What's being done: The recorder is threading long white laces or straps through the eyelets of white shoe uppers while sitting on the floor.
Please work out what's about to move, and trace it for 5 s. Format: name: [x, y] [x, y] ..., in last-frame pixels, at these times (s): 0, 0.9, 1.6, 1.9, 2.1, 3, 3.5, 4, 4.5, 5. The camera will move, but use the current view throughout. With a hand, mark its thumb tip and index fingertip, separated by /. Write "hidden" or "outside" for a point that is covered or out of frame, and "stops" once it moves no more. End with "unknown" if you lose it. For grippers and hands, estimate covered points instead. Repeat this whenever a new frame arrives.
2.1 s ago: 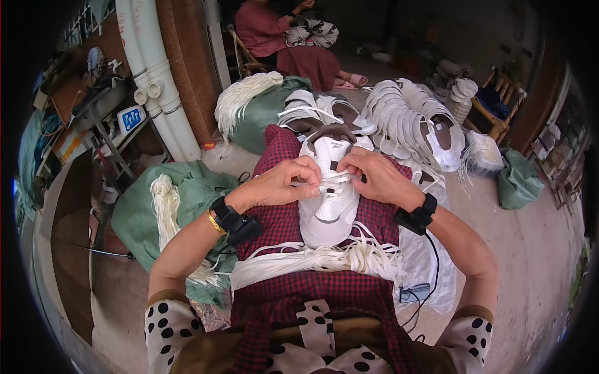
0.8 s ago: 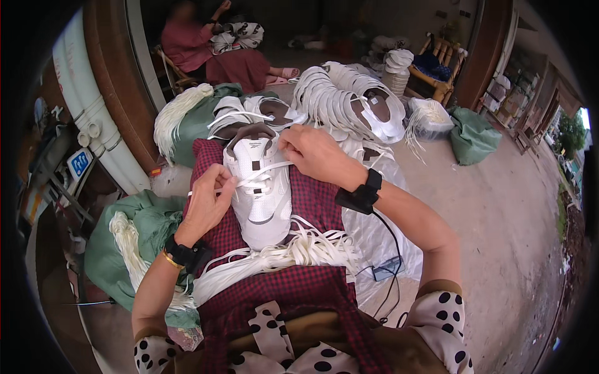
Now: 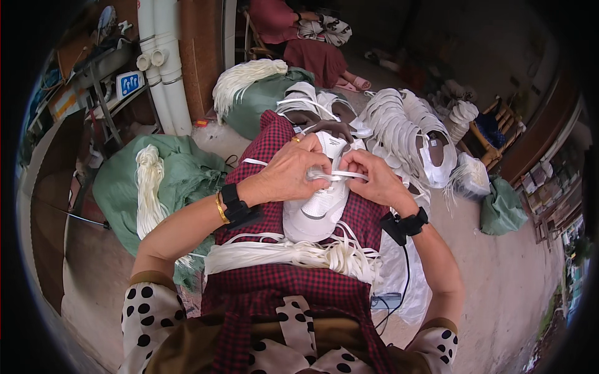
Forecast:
flat white shoelace: [329, 178] [321, 179] [322, 177] [323, 176] [323, 176] [325, 188] [322, 181] [320, 182] [320, 182] [313, 183]
left hand: [321, 183]/[322, 171] [306, 184]/[303, 175] [290, 165]/[285, 163] [293, 168]/[289, 156] [271, 157]/[271, 152] [77, 93]/[88, 74] [300, 151]/[305, 151] [297, 162]/[297, 159] [301, 168]/[299, 163] [302, 168]/[313, 153]
right hand: [351, 183]/[346, 171] [345, 185]/[345, 177] [348, 185]/[354, 177] [352, 178]/[355, 177] [358, 183]/[359, 178] [527, 208]/[529, 198] [352, 175]/[353, 174] [344, 174]/[344, 169] [353, 156]/[342, 149] [313, 167]/[316, 150]

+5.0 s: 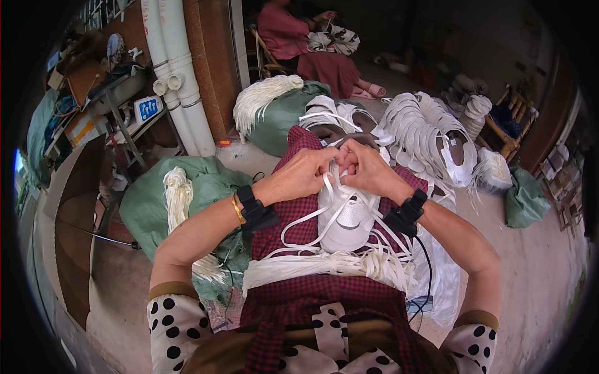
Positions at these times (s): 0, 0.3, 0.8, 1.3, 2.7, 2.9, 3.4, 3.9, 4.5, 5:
flat white shoelace: [343, 194] [346, 197] [352, 190] [351, 192] [353, 196] [353, 196] [349, 194] [358, 190] [361, 196] [361, 199]
left hand: [332, 181]/[341, 166] [325, 177]/[335, 168] [363, 165]/[367, 162] [348, 161]/[339, 163] [351, 176]/[348, 169] [344, 169]/[348, 136] [352, 175]/[363, 145] [354, 161]/[361, 144] [359, 184]/[362, 182] [360, 189]/[366, 185]
right hand: [342, 179]/[344, 162] [337, 176]/[341, 158] [414, 161]/[416, 154] [364, 155]/[365, 145] [347, 150]/[346, 148] [353, 150]/[352, 149] [363, 179]/[365, 166] [444, 173]/[446, 170] [381, 187]/[383, 189] [378, 184]/[386, 187]

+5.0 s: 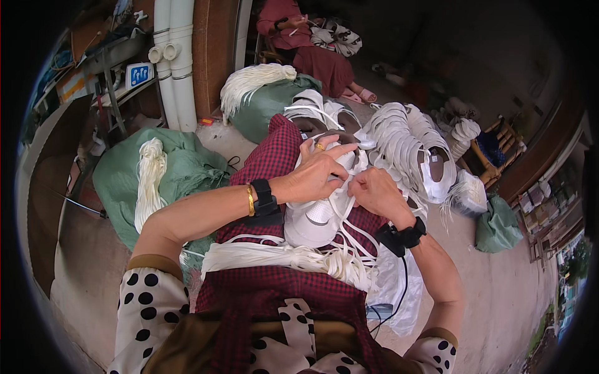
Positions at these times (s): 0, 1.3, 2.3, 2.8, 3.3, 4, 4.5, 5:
flat white shoelace: [333, 197] [326, 191] [323, 189] [326, 191] [324, 190] [325, 189] [327, 183] [329, 174]
left hand: [334, 187]/[340, 184] [320, 154]/[328, 148] [332, 166]/[339, 157] [326, 170]/[337, 141] [327, 167]/[342, 139] [318, 171]/[319, 157] [289, 159]/[281, 157] [202, 113]/[198, 114]
right hand: [353, 185]/[360, 189] [354, 161]/[352, 171] [344, 176]/[347, 175] [337, 179]/[344, 178] [339, 178]/[343, 172] [338, 176]/[341, 173] [351, 172]/[352, 167] [421, 182]/[419, 182]

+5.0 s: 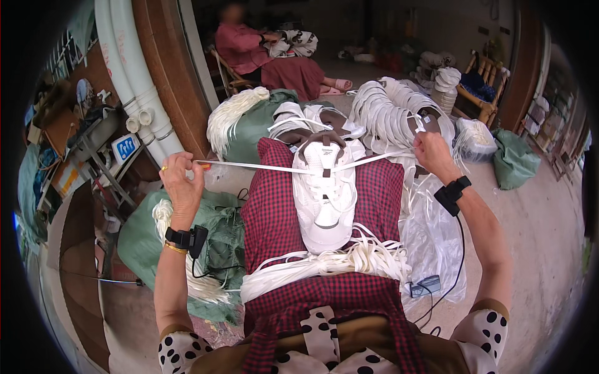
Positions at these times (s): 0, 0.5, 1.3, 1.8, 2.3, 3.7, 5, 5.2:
left hand: [192, 165]/[189, 168] [240, 157]/[237, 152] [290, 169]/[284, 174] [290, 176]/[283, 169] [128, 172]/[127, 168] [301, 173]/[301, 167] [296, 172]/[303, 168] [310, 168]/[302, 163]
right hand: [418, 148]/[417, 149] [370, 167]/[362, 158] [352, 168]/[357, 169] [379, 174]/[377, 167] [504, 158]/[503, 155] [349, 169]/[343, 162] [357, 163]/[348, 167] [347, 167]/[351, 164]

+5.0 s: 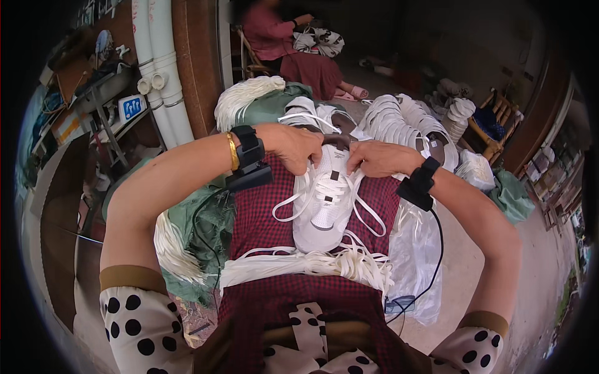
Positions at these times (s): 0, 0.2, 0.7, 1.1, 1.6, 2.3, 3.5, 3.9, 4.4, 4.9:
flat white shoelace: [329, 187] [328, 188] [331, 186] [331, 186] [330, 173] [328, 170] [327, 176] [330, 175] [331, 175] [331, 180]
left hand: [300, 167]/[307, 165] [315, 166]/[307, 160] [338, 155]/[339, 159] [350, 152]/[348, 159] [293, 128]/[295, 130] [238, 124]/[236, 117] [285, 145]/[281, 145] [309, 174]/[305, 157] [309, 183]/[316, 158] [307, 178]/[310, 165]
right hand: [362, 171]/[352, 173] [350, 173]/[355, 171] [347, 120]/[340, 132] [349, 130]/[340, 128] [355, 140]/[346, 151] [416, 162]/[407, 170] [346, 170]/[345, 166] [352, 158]/[350, 166] [361, 175]/[356, 163] [362, 197]/[363, 187]

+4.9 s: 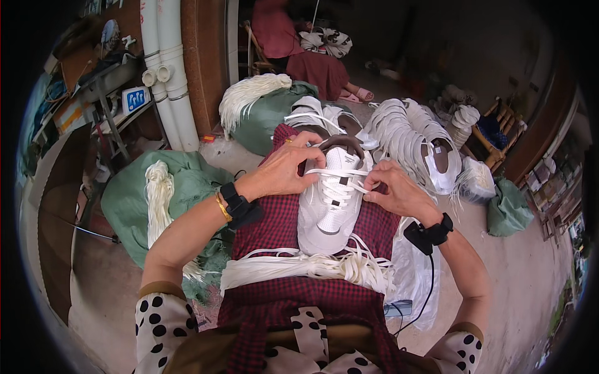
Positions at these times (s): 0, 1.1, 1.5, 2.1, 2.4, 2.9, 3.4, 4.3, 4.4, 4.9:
left hand: [315, 179]/[318, 167] [319, 180]/[322, 173] [319, 182]/[319, 174] [314, 159]/[312, 164] [297, 165]/[293, 158] [220, 124]/[219, 121] [260, 129]/[270, 122] [237, 106]/[242, 106] stops
right hand: [368, 201]/[369, 191] [359, 191]/[359, 184] [357, 194]/[359, 185] [378, 176]/[369, 169] [392, 178]/[393, 177] [453, 185]/[452, 182] [394, 165]/[391, 160] [427, 150]/[428, 149] stops

